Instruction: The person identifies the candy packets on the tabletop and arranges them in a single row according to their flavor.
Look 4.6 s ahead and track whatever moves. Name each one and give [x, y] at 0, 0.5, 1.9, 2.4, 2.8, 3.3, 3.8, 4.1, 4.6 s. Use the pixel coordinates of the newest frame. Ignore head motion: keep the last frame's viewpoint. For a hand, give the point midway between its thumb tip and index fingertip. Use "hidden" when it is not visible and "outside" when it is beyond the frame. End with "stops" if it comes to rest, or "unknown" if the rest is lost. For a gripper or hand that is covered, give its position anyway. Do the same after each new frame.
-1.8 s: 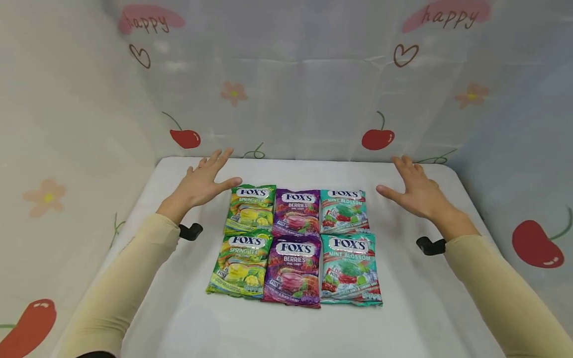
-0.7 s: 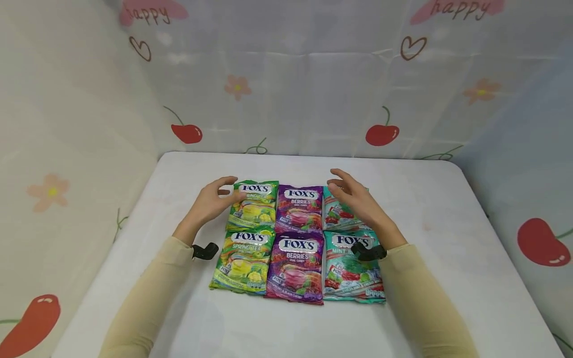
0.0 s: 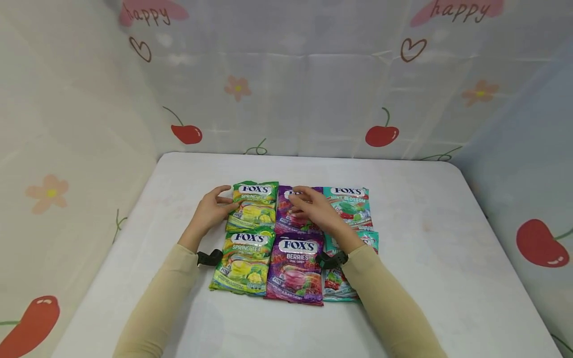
green Fox's candy packet: [253, 205] [253, 205] [242, 187] [228, 172] [218, 164] [216, 165] [216, 170] stops
left hand: [237, 195] [237, 202] [226, 181] [213, 170] [204, 162] [203, 163] [203, 167] [202, 167] [195, 168]
right hand: [294, 193] [278, 199] [264, 187] [247, 184] [241, 178] [238, 182] [236, 184] [234, 184] [243, 179]

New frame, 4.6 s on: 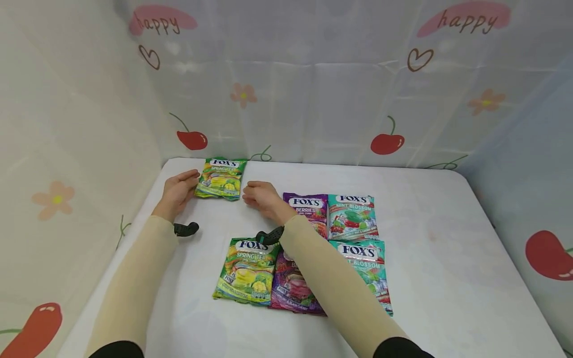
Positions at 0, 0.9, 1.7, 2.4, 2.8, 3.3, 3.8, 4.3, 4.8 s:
green Fox's candy packet: [246, 271] [246, 271] [246, 271] [246, 271] [246, 271] [245, 268] [243, 253] [250, 236] [255, 218]
left hand: [200, 174] [219, 183] [233, 209] [230, 236] [231, 246] [233, 245] [231, 237] [235, 224] [239, 207]
right hand: [248, 185] [267, 193] [287, 226] [289, 261] [283, 268] [278, 267] [275, 254] [273, 244] [271, 227]

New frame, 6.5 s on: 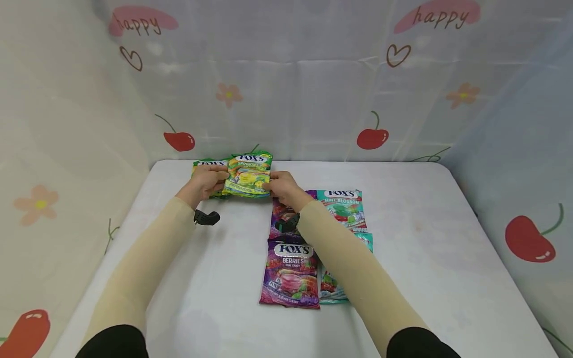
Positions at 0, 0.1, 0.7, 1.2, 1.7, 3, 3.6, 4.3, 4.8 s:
left hand: [231, 170] [231, 170] [232, 175] [232, 175] [229, 176] [267, 205] [273, 213] [277, 214] [280, 213]
right hand: [267, 179] [267, 179] [270, 181] [270, 181] [276, 174] [330, 197] [323, 208] [315, 211] [316, 209]

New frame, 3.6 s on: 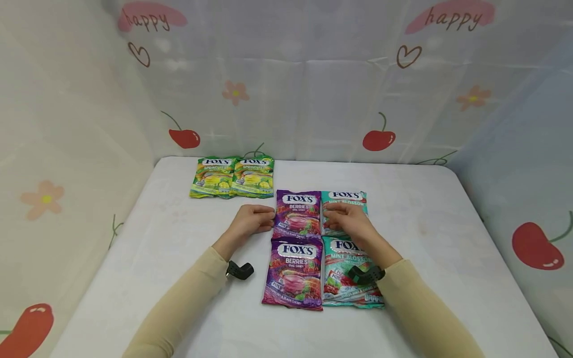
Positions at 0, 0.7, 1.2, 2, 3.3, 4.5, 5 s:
purple Fox's Berries candy packet: [297, 214] [297, 212] [295, 213] [295, 214] [302, 200] [295, 171] [292, 177]
left hand: [277, 213] [281, 213] [283, 212] [283, 211] [284, 191] [278, 173] [276, 178]
right hand: [327, 209] [319, 212] [320, 210] [322, 209] [311, 203] [306, 174] [305, 178]

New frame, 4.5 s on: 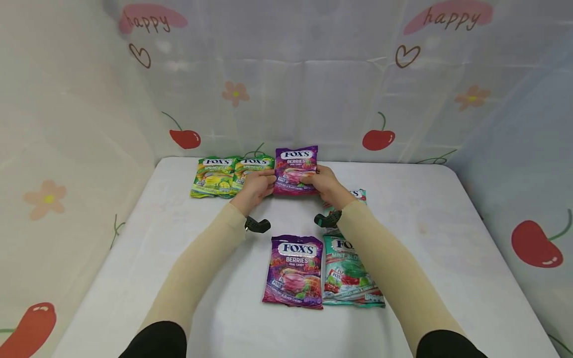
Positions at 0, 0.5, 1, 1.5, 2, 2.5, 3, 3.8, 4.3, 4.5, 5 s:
left hand: [278, 173] [276, 178] [274, 175] [273, 177] [272, 189] [272, 205] [272, 218] [265, 239] [273, 252] stops
right hand: [306, 173] [305, 178] [308, 177] [311, 178] [314, 185] [327, 204] [326, 221] [331, 246] [324, 248] stops

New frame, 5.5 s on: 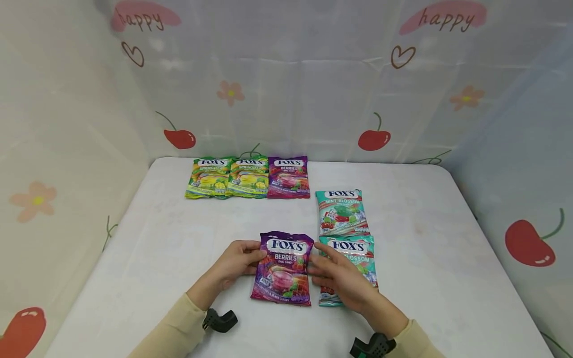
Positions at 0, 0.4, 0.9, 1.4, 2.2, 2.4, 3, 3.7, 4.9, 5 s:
purple Fox's Berries candy packet: [283, 268] [287, 268] [297, 257] [305, 243] [321, 217] [325, 206] [328, 182] [329, 172] stops
left hand: [271, 250] [275, 247] [286, 236] [298, 229] [307, 208] [310, 199] [310, 182] [311, 169] stops
right hand: [316, 249] [314, 248] [319, 238] [319, 233] [331, 212] [336, 200] [340, 178] [342, 168] [345, 177] [344, 177]

